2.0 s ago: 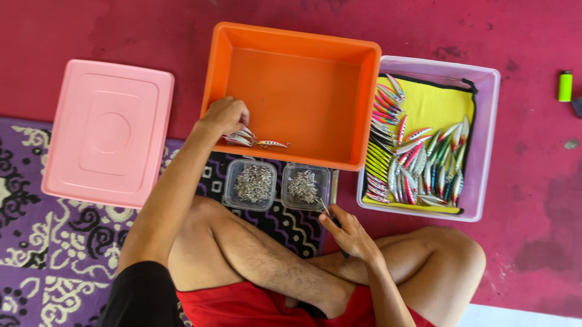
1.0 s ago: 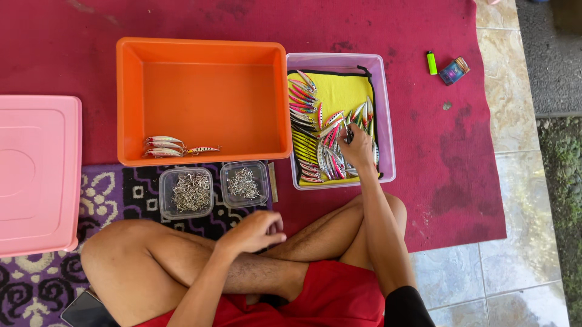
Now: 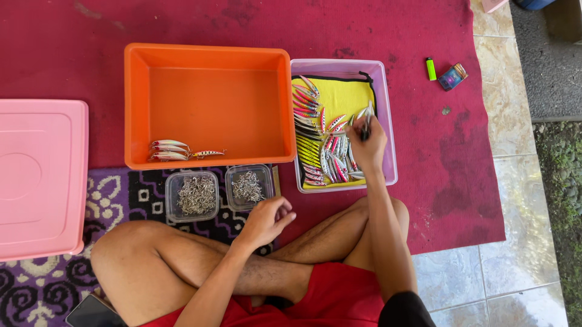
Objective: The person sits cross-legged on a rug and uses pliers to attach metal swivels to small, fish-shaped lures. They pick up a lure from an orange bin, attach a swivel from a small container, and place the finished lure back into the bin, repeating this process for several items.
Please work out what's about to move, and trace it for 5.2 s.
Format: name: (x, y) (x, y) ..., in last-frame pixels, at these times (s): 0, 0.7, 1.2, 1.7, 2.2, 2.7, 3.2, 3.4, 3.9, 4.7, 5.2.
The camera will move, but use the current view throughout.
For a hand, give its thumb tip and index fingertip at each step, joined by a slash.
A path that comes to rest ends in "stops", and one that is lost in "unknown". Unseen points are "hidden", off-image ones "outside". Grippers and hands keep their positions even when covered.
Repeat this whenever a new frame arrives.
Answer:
black-handled pliers: (366, 125) (298, 193) (273, 207) (280, 210) (282, 218) (291, 205) (295, 207) (294, 206) (305, 208) (296, 207) (283, 211)
silver-white fish lure: (351, 130) (251, 182) (231, 179) (227, 182) (247, 195) (247, 209) (250, 209) (253, 209) (253, 202) (254, 203) (251, 195)
left hand: (294, 217)/(291, 211) (246, 188)/(249, 182) (229, 183)/(226, 180) (235, 187)/(239, 179) (265, 198)/(262, 191) (273, 216)/(271, 207) (271, 211)/(271, 207) (271, 209)/(272, 202) (275, 210)/(269, 187) (275, 210)/(270, 184) (264, 198)/(254, 183)
right hand: (348, 129)/(355, 126) (286, 186)/(281, 188) (269, 213)/(279, 207) (269, 214)/(274, 210) (278, 218)/(270, 222) (278, 211)/(283, 206) (276, 213)/(286, 204) (276, 216)/(287, 202) (274, 209)/(293, 207) (277, 210)/(286, 205) (281, 207)/(270, 215)

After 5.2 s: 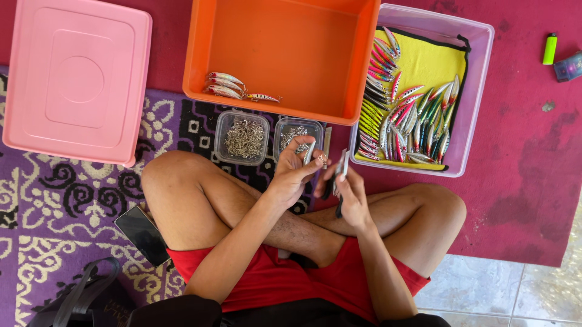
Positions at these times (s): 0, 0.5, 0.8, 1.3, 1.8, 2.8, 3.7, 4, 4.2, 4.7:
black-handled pliers: (339, 177) (322, 178) (322, 177) (322, 176) (330, 175) (328, 176) (327, 176) (325, 168) (323, 166) (328, 180)
silver-white fish lure: (309, 152) (303, 149) (301, 148) (301, 148) (307, 157) (307, 163) stops
small metal swivel: (327, 162) (321, 158) (321, 156) (321, 155) (330, 149) (326, 152) (324, 151) (323, 151) (320, 150) (325, 150)
left hand: (323, 159)/(314, 140) (319, 158)/(309, 137) (320, 157)/(310, 137) (319, 155)/(309, 137) (317, 156)/(324, 152) (318, 157)/(326, 149) (314, 155)/(323, 150) (312, 154)/(322, 149) (312, 154)/(324, 146) (319, 155)/(331, 148)
right hand: (340, 172)/(324, 177) (326, 175)/(308, 187) (327, 173)/(308, 186) (326, 172)/(310, 188) (337, 163)/(319, 182) (328, 165)/(313, 185) (329, 167)/(318, 188) (324, 171)/(325, 173) (320, 173)/(322, 168) (333, 164)/(322, 184)

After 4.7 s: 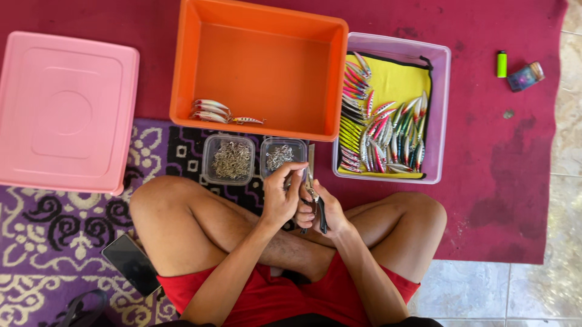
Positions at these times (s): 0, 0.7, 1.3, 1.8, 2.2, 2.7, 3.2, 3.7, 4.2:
black-handled pliers: (313, 194) (308, 178) (311, 184) (315, 197) (309, 177) (309, 177) (308, 177) (310, 192) (302, 192)
silver-white fish lure: (289, 179) (289, 179) (288, 181) (287, 179) (290, 177) (292, 174) (294, 176) (253, 166) (253, 168)
left hand: (302, 171)/(312, 164) (299, 171)/(303, 169) (300, 170)/(307, 167) (299, 169)/(308, 165) (298, 169)/(306, 160) (299, 168)/(306, 157) (297, 171)/(305, 161) (272, 154)/(275, 156) (265, 154)/(258, 156)
right hand: (317, 179)/(307, 199) (310, 184)/(310, 191) (310, 184)/(307, 204) (318, 180)/(313, 199) (306, 186)/(309, 191) (307, 184)/(310, 183) (307, 180)/(309, 194) (304, 204)/(310, 192) (297, 204)/(305, 192)

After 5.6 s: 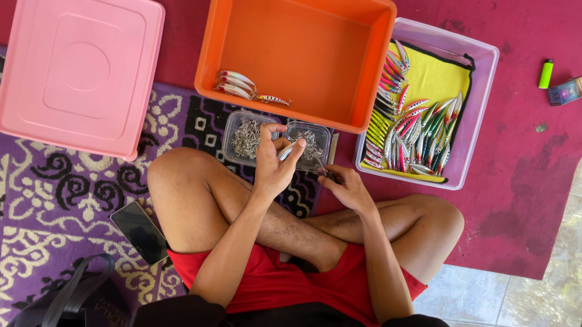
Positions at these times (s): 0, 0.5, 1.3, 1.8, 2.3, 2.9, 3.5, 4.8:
black-handled pliers: (329, 174) (320, 184) (342, 188) (347, 174) (361, 173) (362, 184) (359, 178) (352, 177)
silver-white fish lure: (286, 152) (289, 152) (299, 156) (308, 161) (310, 161) (318, 166) (315, 161) (318, 161)
small metal swivel: hidden hidden (323, 170) (325, 176) (334, 172) (338, 176) (335, 173) (336, 168)
left hand: (301, 141)/(287, 131) (304, 142)/(289, 131) (316, 168)/(304, 136) (321, 173)/(314, 139) (329, 173)/(318, 138) (335, 177)/(329, 145) (333, 173)/(325, 140) (336, 168)/(318, 137)
right hand: (317, 178)/(318, 171) (315, 194)/(321, 181) (340, 197)/(331, 185) (328, 181)/(333, 172) (335, 171)/(348, 168) (340, 172)/(346, 173) (337, 178)/(344, 176) (344, 170)/(344, 169)

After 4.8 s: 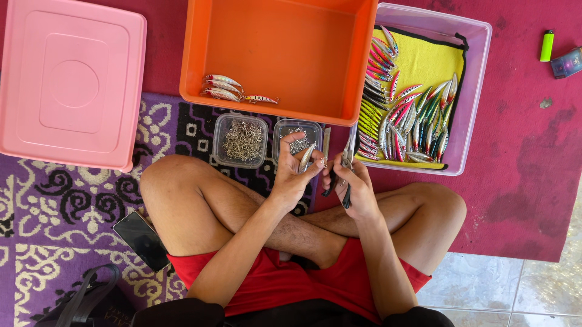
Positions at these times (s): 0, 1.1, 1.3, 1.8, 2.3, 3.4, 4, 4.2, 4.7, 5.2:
black-handled pliers: (344, 171) (337, 179) (337, 178) (342, 176) (313, 182) (314, 177) (313, 178) (314, 178) (331, 178) (328, 179)
silver-white fish lure: (306, 158) (299, 159) (298, 158) (300, 159) (293, 155) (293, 155) (292, 155) (292, 155) (288, 157) (300, 150)
small metal swivel: (326, 163) (319, 160) (319, 159) (320, 160) (311, 160) (312, 158) (311, 158) (312, 158) (336, 147) (330, 148)
left hand: (325, 163)/(305, 133) (317, 160)/(295, 144) (316, 161)/(293, 143) (317, 160)/(296, 144) (309, 155)/(287, 140) (310, 157)/(294, 142) (308, 156)/(295, 143) (310, 157)/(295, 142) (288, 152)/(296, 151) (299, 164)/(305, 148)
right hand: (335, 165)/(335, 163) (322, 160)/(329, 175) (323, 160)/(331, 175) (320, 162)/(335, 175) (321, 176)/(303, 188) (306, 168)/(302, 149) (311, 169)/(297, 155) (316, 171)/(299, 181) (340, 159)/(324, 171) (335, 160)/(321, 175)

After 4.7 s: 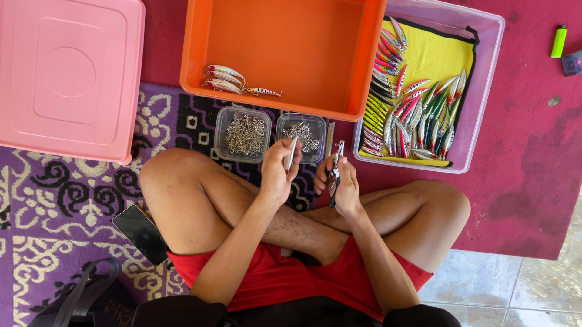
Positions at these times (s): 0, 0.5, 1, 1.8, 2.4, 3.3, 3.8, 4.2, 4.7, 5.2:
black-handled pliers: (335, 174) (332, 176) (330, 182) (324, 178) (326, 184) (323, 172) (323, 172) (331, 189) (333, 188) (323, 171)
silver-white fish lure: (291, 153) (303, 145) (311, 144) (318, 146) stops
left hand: (291, 147)/(300, 147) (302, 159)/(309, 144) (312, 160)/(314, 142) (317, 165)/(320, 152) (316, 162)/(318, 149) (320, 166)/(320, 151) (320, 166)/(319, 151) (322, 164)/(325, 151) (319, 164)/(322, 150) (320, 165)/(322, 147)
right hand: (344, 156)/(327, 168) (339, 157)/(325, 172) (334, 161)/(320, 179) (327, 166)/(316, 185) (328, 168)/(320, 187) (327, 171)/(323, 190) (327, 170)/(325, 185) (331, 168)/(321, 191) (334, 168)/(328, 187) (328, 172)/(327, 193)

